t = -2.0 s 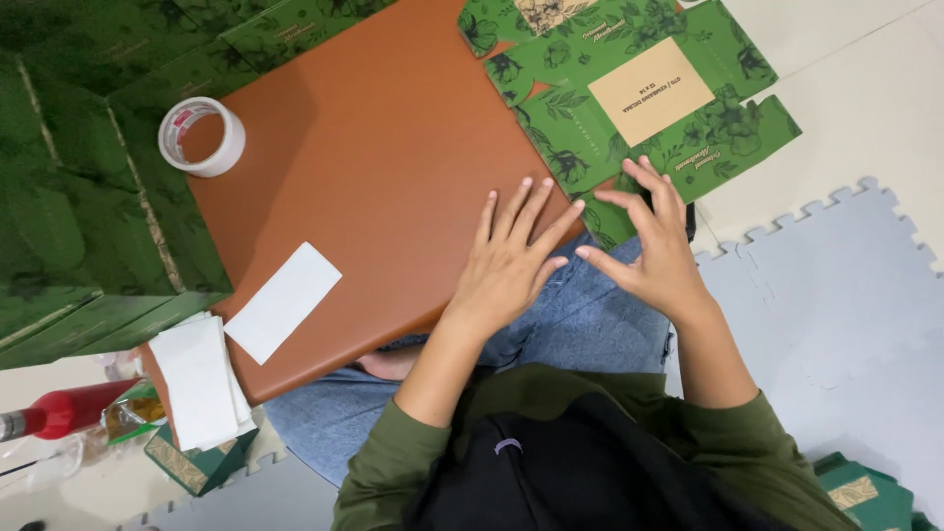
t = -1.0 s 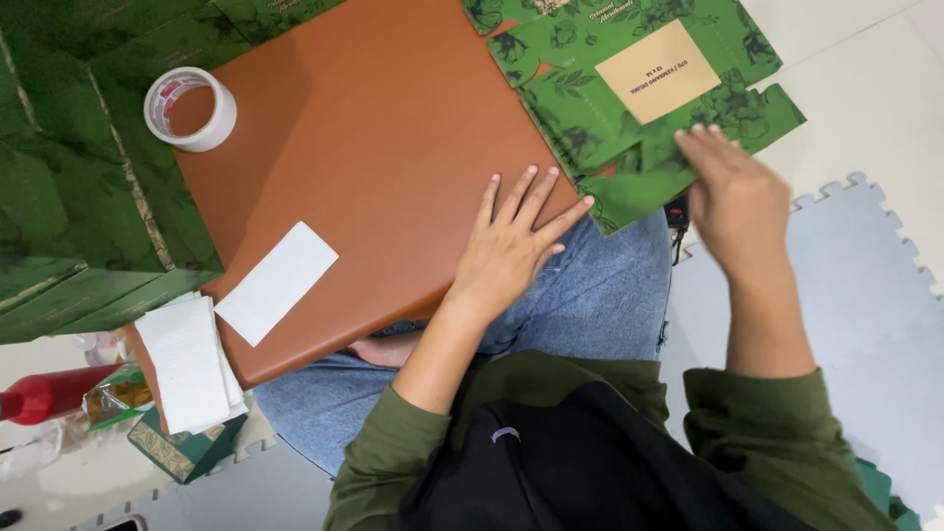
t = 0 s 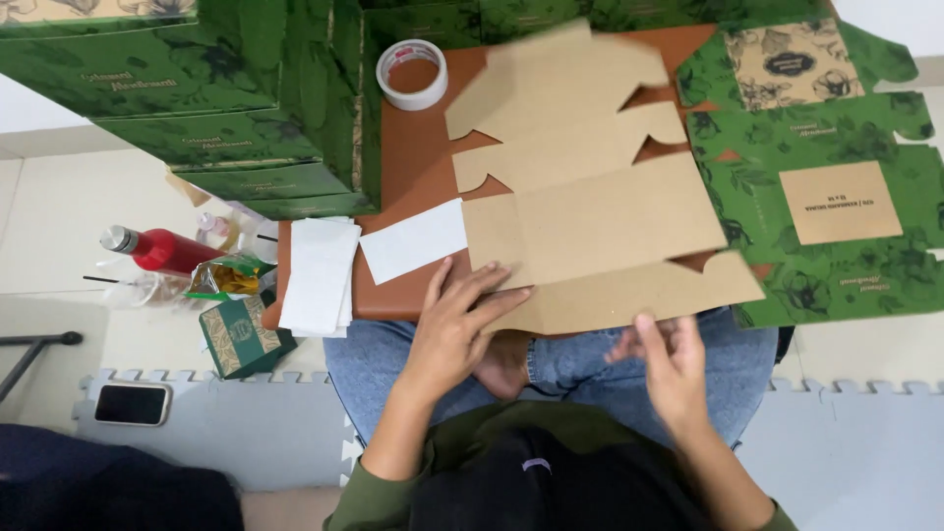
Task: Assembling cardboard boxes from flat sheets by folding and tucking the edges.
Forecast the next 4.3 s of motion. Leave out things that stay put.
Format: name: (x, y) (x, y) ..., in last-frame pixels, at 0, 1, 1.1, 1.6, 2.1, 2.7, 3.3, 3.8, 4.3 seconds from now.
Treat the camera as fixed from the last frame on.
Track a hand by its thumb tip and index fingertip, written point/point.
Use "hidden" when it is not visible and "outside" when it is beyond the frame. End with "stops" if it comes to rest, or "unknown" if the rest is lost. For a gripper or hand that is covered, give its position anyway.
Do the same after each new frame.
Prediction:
green floral cardboard box: (583, 192) (557, 183) (559, 195) (545, 209) (558, 212) (564, 205) (580, 193) (536, 231) (535, 226)
left hand: (506, 316)/(528, 294) (479, 255)/(466, 262) (474, 268)/(465, 270) (541, 296)/(520, 239) (547, 272)/(539, 223) (581, 238)/(560, 187) (597, 224)/(614, 197) (470, 288)/(481, 276) (476, 277)/(479, 280)
right hand: (645, 316)/(642, 313) (603, 325)/(618, 235) (643, 316)/(618, 260) (589, 269)/(614, 209) (587, 245)/(651, 179) (579, 170)/(591, 125) (671, 166)/(678, 161) (625, 222)/(598, 167) (546, 204)/(567, 166)

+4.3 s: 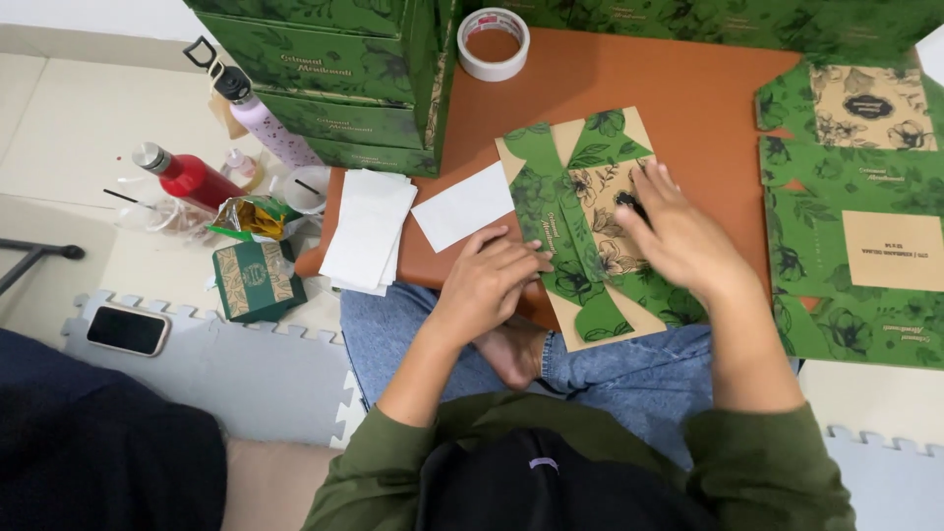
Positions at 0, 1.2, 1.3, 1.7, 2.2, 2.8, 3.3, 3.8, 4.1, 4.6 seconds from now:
green floral cardboard box: (602, 229) (673, 149) (682, 157) (659, 174) (665, 174) (647, 176) (617, 172) (615, 171) stops
left hand: (541, 268)/(542, 271) (595, 223)/(611, 196) (591, 249)/(607, 239) (581, 306)/(606, 282) (641, 323)/(615, 277) (676, 276)/(670, 190) (679, 276)/(666, 224) stops
right hand: (621, 209)/(641, 176) (730, 260)/(725, 224) (739, 269)/(729, 250) (734, 322)/(717, 293) (714, 320)/(695, 283) (695, 292)/(727, 253) (687, 208)/(682, 174) (690, 199)/(685, 148) (672, 157)/(665, 135) (670, 142)/(689, 116)

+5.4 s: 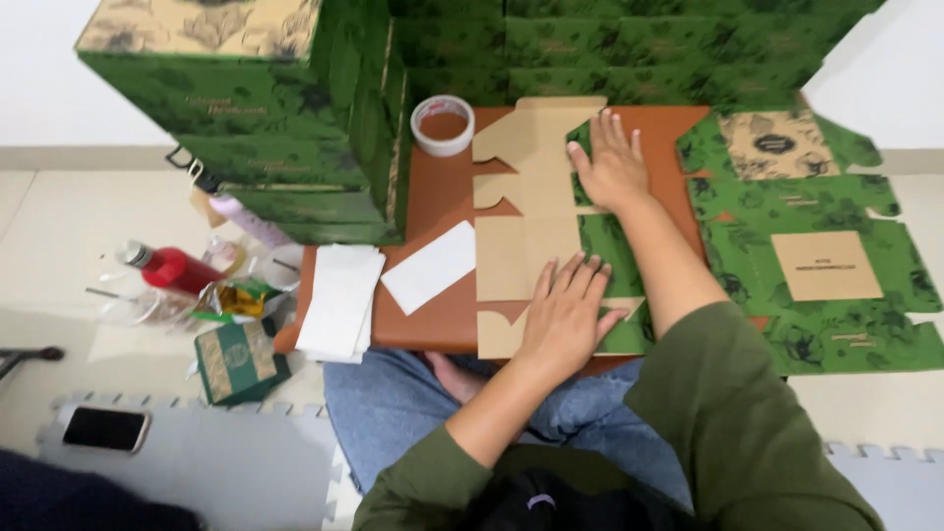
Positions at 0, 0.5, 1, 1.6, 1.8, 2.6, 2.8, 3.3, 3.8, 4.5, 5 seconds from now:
green floral cardboard box: (549, 224) (543, 225) (551, 220) (569, 216) (575, 217) (576, 219) (579, 219) (578, 210) (607, 244) (581, 262) (582, 258)
left hand: (627, 315)/(608, 268) (573, 400)/(581, 285) (551, 353)/(537, 330) (548, 348)/(540, 297) (555, 337)/(550, 288) (547, 196)/(527, 181) (543, 171)/(523, 154) (549, 142)/(552, 112) (496, 206)/(487, 204) (609, 324)/(620, 310) (618, 316)/(613, 316)
right hand: (572, 145)/(598, 120) (602, 343)/(602, 281) (571, 371)/(595, 300) (578, 347)/(570, 320) (584, 341)/(576, 321) (578, 338)/(577, 323) (579, 337)/(578, 321) (558, 366)/(579, 308) (757, 284)/(735, 276) (715, 346)/(721, 304) (704, 320)/(705, 306)

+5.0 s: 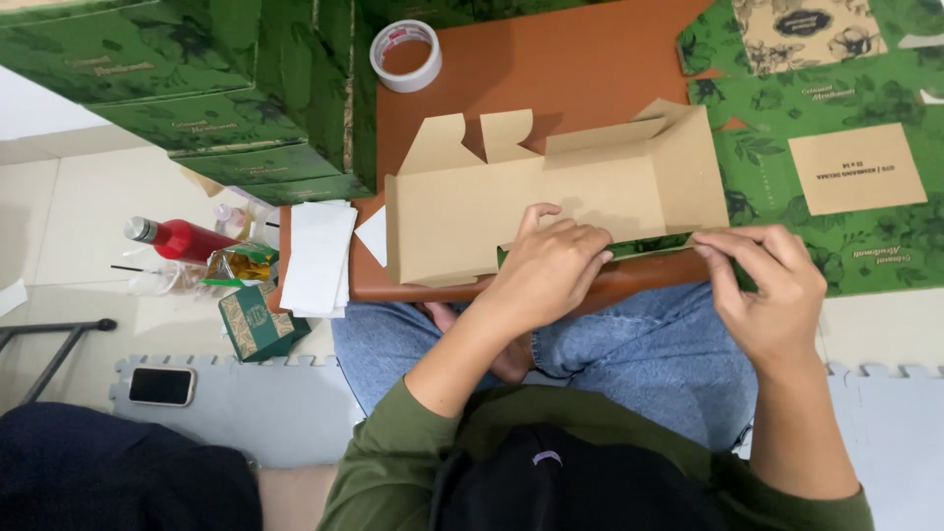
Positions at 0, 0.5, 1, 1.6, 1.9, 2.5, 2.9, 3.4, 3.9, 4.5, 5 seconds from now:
green floral cardboard box: (561, 192) (555, 196) (548, 194) (591, 202) (556, 175) (526, 171) (527, 172) (531, 163) (529, 167) (530, 175) (523, 174)
left hand: (601, 253)/(597, 253) (594, 253)/(601, 250) (596, 257)/(604, 253) (592, 296)/(598, 298) (471, 241)/(472, 209) (501, 319)/(501, 312) (469, 288)/(462, 289) (477, 277)/(473, 280) (499, 270)/(492, 277) (489, 267)/(485, 262) (492, 273)/(488, 267)
right hand: (705, 249)/(704, 233) (697, 246)/(695, 237) (679, 261)/(669, 260) (724, 285)/(727, 252) (698, 312)/(694, 301) (518, 302)/(514, 255) (531, 249)/(538, 253) (526, 248)/(531, 254) (523, 249)/(523, 259) (621, 231)/(603, 219) (553, 245)/(534, 240)

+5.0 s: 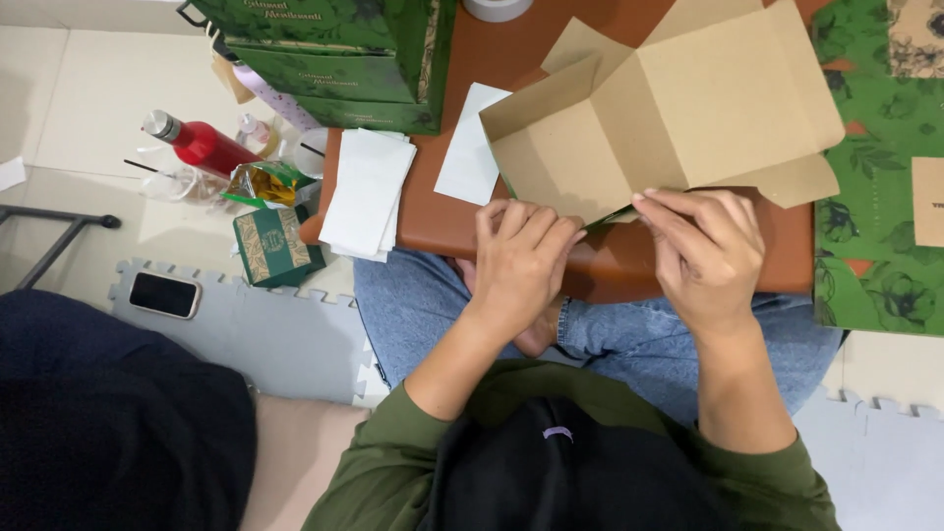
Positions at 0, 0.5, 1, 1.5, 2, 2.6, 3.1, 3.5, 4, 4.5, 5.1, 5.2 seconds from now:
green floral cardboard box: (642, 125) (638, 124) (662, 116) (677, 124) (669, 124) (687, 122) (707, 126) (705, 125) (724, 99) stops
white paper slip: (469, 146) (469, 146) (469, 146) (469, 146) (469, 146) (469, 146) (469, 146) (481, 143) (530, 230) (731, 145) (715, 151) (704, 160)
left hand: (578, 230)/(575, 223) (578, 234)/(578, 228) (570, 250)/(556, 191) (602, 245)/(633, 217) (617, 211)/(625, 209) (652, 217)/(655, 213) (623, 234)/(616, 226) (537, 227)/(484, 155) (493, 266)/(512, 247) (658, 118)/(678, 57) (636, 127)/(651, 125) (640, 130)/(653, 127)
right hand: (651, 211)/(636, 202) (631, 228)/(610, 208) (776, 214)/(733, 173) (694, 243)/(679, 226) (690, 243)/(675, 221) (667, 240)/(661, 222) (712, 247)/(703, 231) (705, 255)/(700, 237) (666, 266)/(700, 226) (778, 163)/(797, 124) (727, 171)/(739, 159) (733, 172)/(738, 153)

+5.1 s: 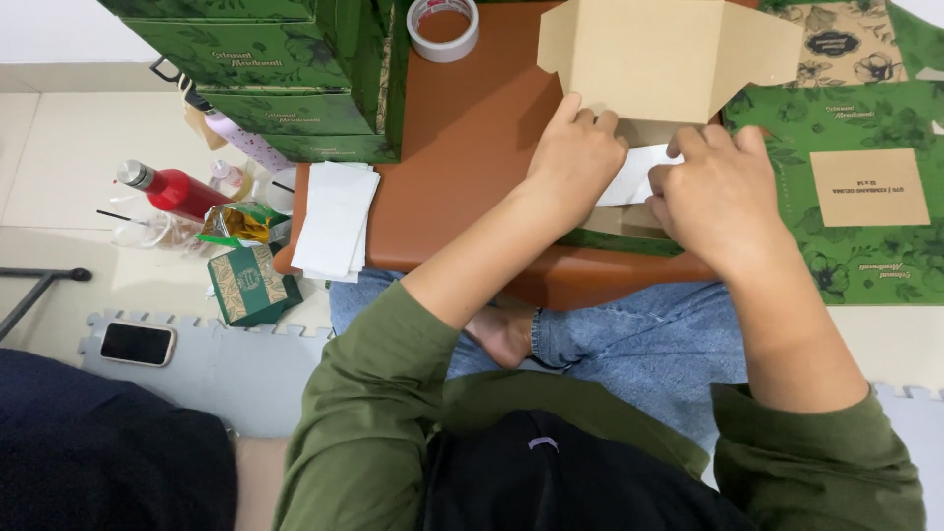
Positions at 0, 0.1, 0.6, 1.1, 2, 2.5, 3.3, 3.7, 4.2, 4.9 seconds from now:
green floral cardboard box: (649, 125) (649, 125) (649, 125) (647, 130) (658, 186) (659, 171) (651, 182) (648, 185) (494, 40) outside
white paper slip: (640, 176) (632, 185) (634, 191) (623, 189) hidden hidden hidden hidden hidden hidden
left hand: (577, 158)/(589, 155) (580, 161)/(591, 157) (575, 182)/(570, 191) (592, 66)/(590, 2) (564, 201)/(568, 127) (561, 209)/(578, 141) (576, 232)/(583, 216) (555, 248)/(579, 220) (373, 172)/(357, 133) outside
right hand: (658, 192)/(667, 180) (664, 192)/(666, 175) (661, 198)/(666, 204) (792, 69)/outside (735, 233)/(743, 155) (754, 231)/(755, 184) (720, 246)/(723, 227) (710, 261)/(715, 242) (622, 158)/(629, 145) outside

